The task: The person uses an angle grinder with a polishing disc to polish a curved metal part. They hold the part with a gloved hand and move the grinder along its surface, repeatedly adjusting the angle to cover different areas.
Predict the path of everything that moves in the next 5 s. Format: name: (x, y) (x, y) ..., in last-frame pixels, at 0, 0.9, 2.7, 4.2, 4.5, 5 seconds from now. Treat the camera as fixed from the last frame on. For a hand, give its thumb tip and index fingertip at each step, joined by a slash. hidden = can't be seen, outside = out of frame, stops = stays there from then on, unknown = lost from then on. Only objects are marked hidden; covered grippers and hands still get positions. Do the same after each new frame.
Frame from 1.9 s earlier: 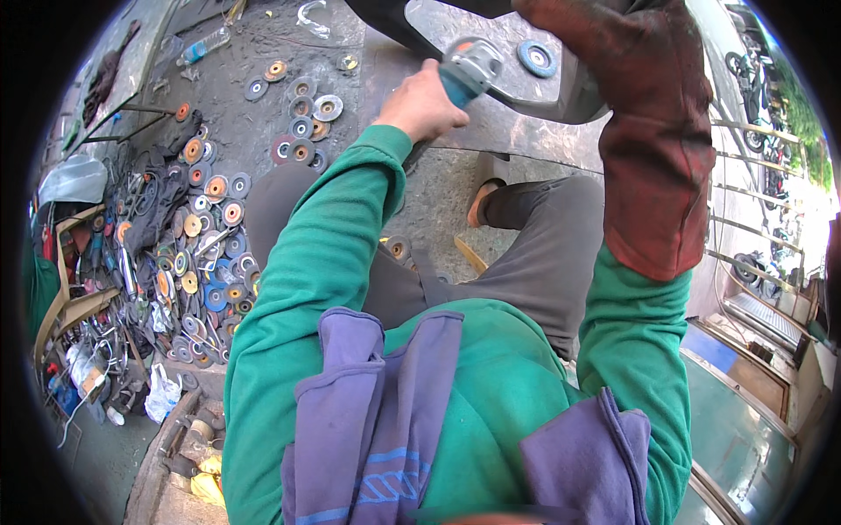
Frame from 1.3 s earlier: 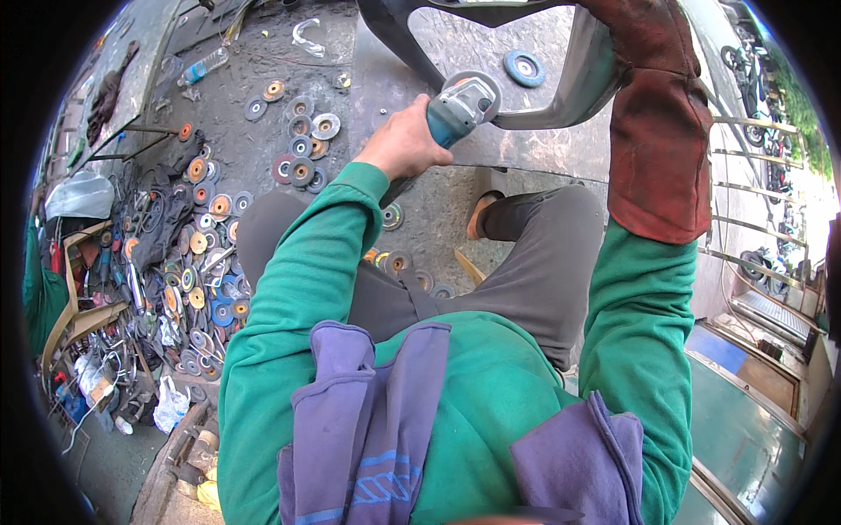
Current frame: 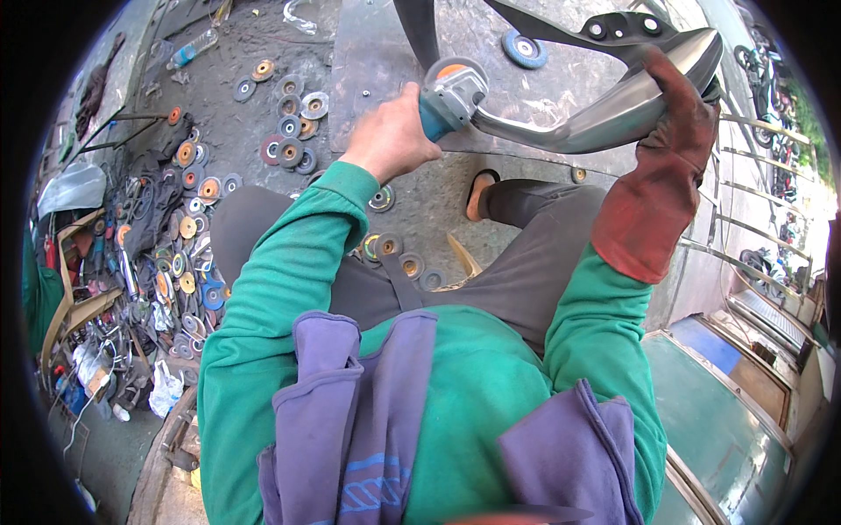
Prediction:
teal angle grinder: (442, 108) (456, 123) (474, 125) (434, 109) (448, 119) (428, 106)
curved metal grab rail: (539, 136) (532, 162) (531, 175) (519, 124) (527, 124) (516, 123)
left hand: (430, 151)/(408, 102) (445, 166)/(433, 116) (457, 169)/(447, 117) (427, 151)/(404, 99) (434, 159)/(413, 109) (431, 146)/(401, 98)
right hand: (656, 59)/(653, 50) (606, 121)/(666, 79) (533, 222)/(590, 170) (588, 84)/(580, 80) stops

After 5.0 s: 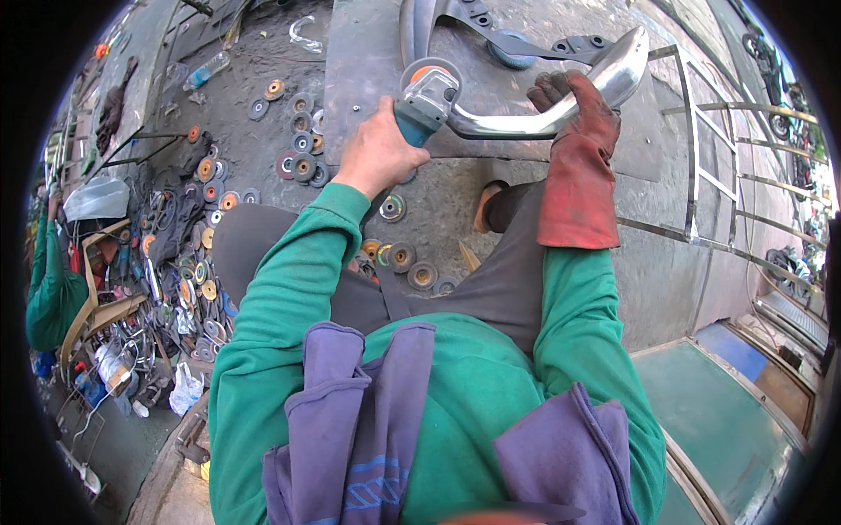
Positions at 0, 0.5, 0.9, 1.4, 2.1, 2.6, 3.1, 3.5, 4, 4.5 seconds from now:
teal angle grinder: (417, 115) (445, 125) (449, 122) (415, 120) (407, 107) (404, 114) (390, 97) (391, 101) (384, 93) (391, 97)
curved metal grab rail: (507, 126) (516, 127) (523, 126) (506, 127) (505, 127) (501, 128) (494, 131) (485, 130) (483, 132) (469, 126)
left hand: (421, 155)/(391, 110) (434, 165)/(408, 115) (444, 163)/(418, 115) (418, 155)/(394, 115) (406, 144)/(380, 97) (406, 152)/(381, 99) (393, 137)/(364, 93) (394, 133)/(366, 91) stops
right hand: (575, 76)/(569, 77) (574, 76)/(569, 75) (576, 78)/(571, 75) (577, 80)/(570, 78) (569, 73)/(566, 71) (561, 66)/(561, 63) (543, 60)/(562, 58) (503, 75)/(520, 57) (489, 79)/(505, 63) (467, 99)/(485, 68)

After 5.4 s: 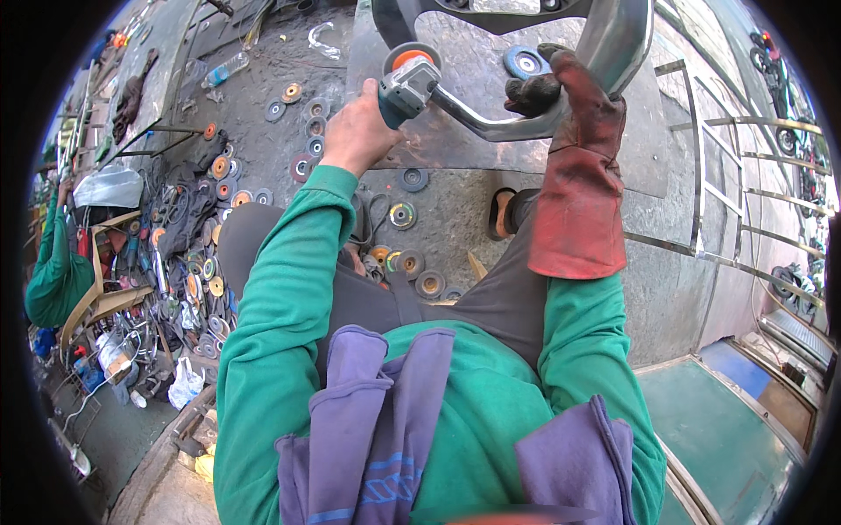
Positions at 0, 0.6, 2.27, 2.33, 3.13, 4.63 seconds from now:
teal angle grinder: (398, 100) (419, 118) (427, 121) (435, 126) (406, 111) (414, 94)
curved metal grab rail: (513, 130) (524, 139) stops
left hand: (400, 132)/(374, 92) (415, 148)/(396, 107) (424, 153)/(402, 112) (429, 161)/(409, 118) (418, 148)/(391, 106) (405, 128)/(391, 82)
right hand: (537, 55)/(533, 51) (585, 66)/(565, 62) (600, 83)/(582, 80) stops

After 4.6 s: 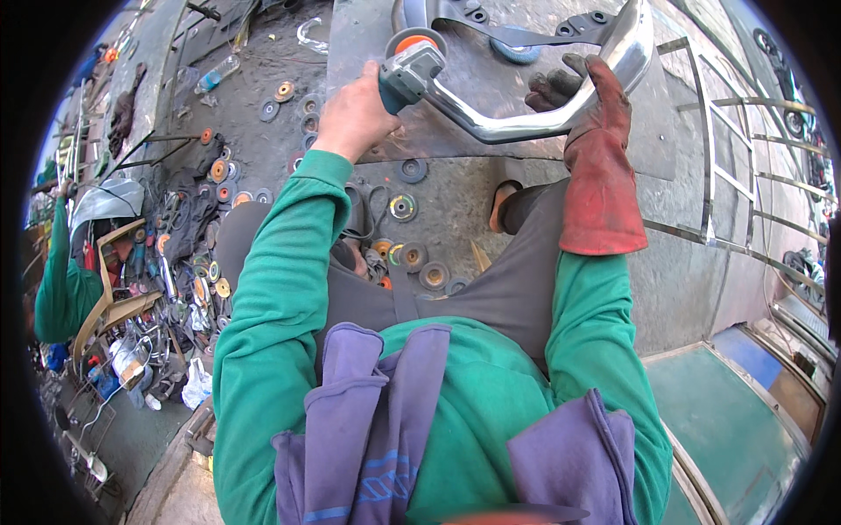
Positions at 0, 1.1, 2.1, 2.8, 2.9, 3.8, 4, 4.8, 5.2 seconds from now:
teal angle grinder: (399, 85) (405, 96) (399, 103) (414, 121) (395, 109) (424, 134) (432, 136) (414, 119) (425, 138)
left hand: (393, 122)/(375, 75) (393, 129)/(380, 88) (401, 142)/(376, 96) (410, 157)/(389, 108) (402, 147)/(377, 101) (422, 171)/(400, 123) (429, 171)/(408, 124) (420, 156)/(391, 110) (420, 170)/(398, 120)
right hand: (594, 62)/(576, 61) (562, 43)/(552, 46) (594, 64)/(576, 64) (594, 68)/(571, 69) stops

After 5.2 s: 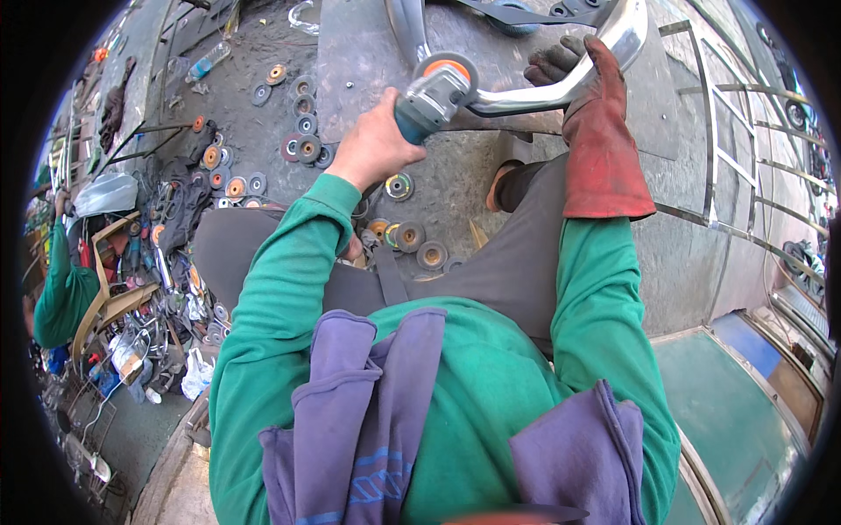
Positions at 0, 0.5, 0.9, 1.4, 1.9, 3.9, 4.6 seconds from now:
teal angle grinder: (420, 113) (413, 103) (418, 106) (417, 108) (389, 74) (375, 88) (368, 70)
left hand: (415, 146)/(392, 96) (417, 144)/(392, 95) (416, 144)/(392, 97) (408, 142)/(386, 91) (390, 109)/(361, 64) (374, 124)/(347, 78) (371, 109)/(344, 65)
right hand: (594, 45)/(568, 45) (594, 45)/(569, 44) (594, 45)/(572, 47) (593, 44)/(570, 45) (599, 34)/(576, 38) (588, 30)/(571, 30) (575, 1)/(563, 14)

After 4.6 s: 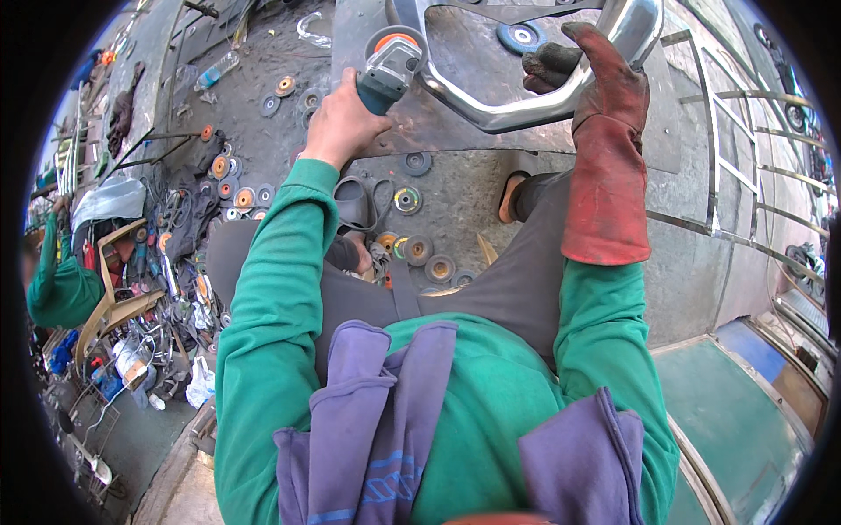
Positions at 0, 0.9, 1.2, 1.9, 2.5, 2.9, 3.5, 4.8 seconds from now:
teal angle grinder: (380, 85) (326, 105) (366, 138) (413, 133) (416, 131) (420, 127) (396, 103) (389, 100)
curved metal grab rail: (523, 114) (566, 140) (529, 171) (492, 177) (478, 177) (483, 173) (477, 171) (474, 163)
left hand: (383, 123)/(356, 79) (357, 123)/(332, 92) (381, 173)/(353, 131) (407, 177)/(384, 128) (409, 171)/(385, 119) (408, 167)/(386, 117) (398, 145)/(367, 94) (383, 140)/(358, 99)
right hand: (582, 19)/(570, 32) (626, 74)/(617, 65) (543, 39)/(543, 25) (442, 52)/(466, 17) (406, 51)/(424, 12) (418, 58)/(435, 3) (402, 65)/(422, 11) (433, 38)/outside

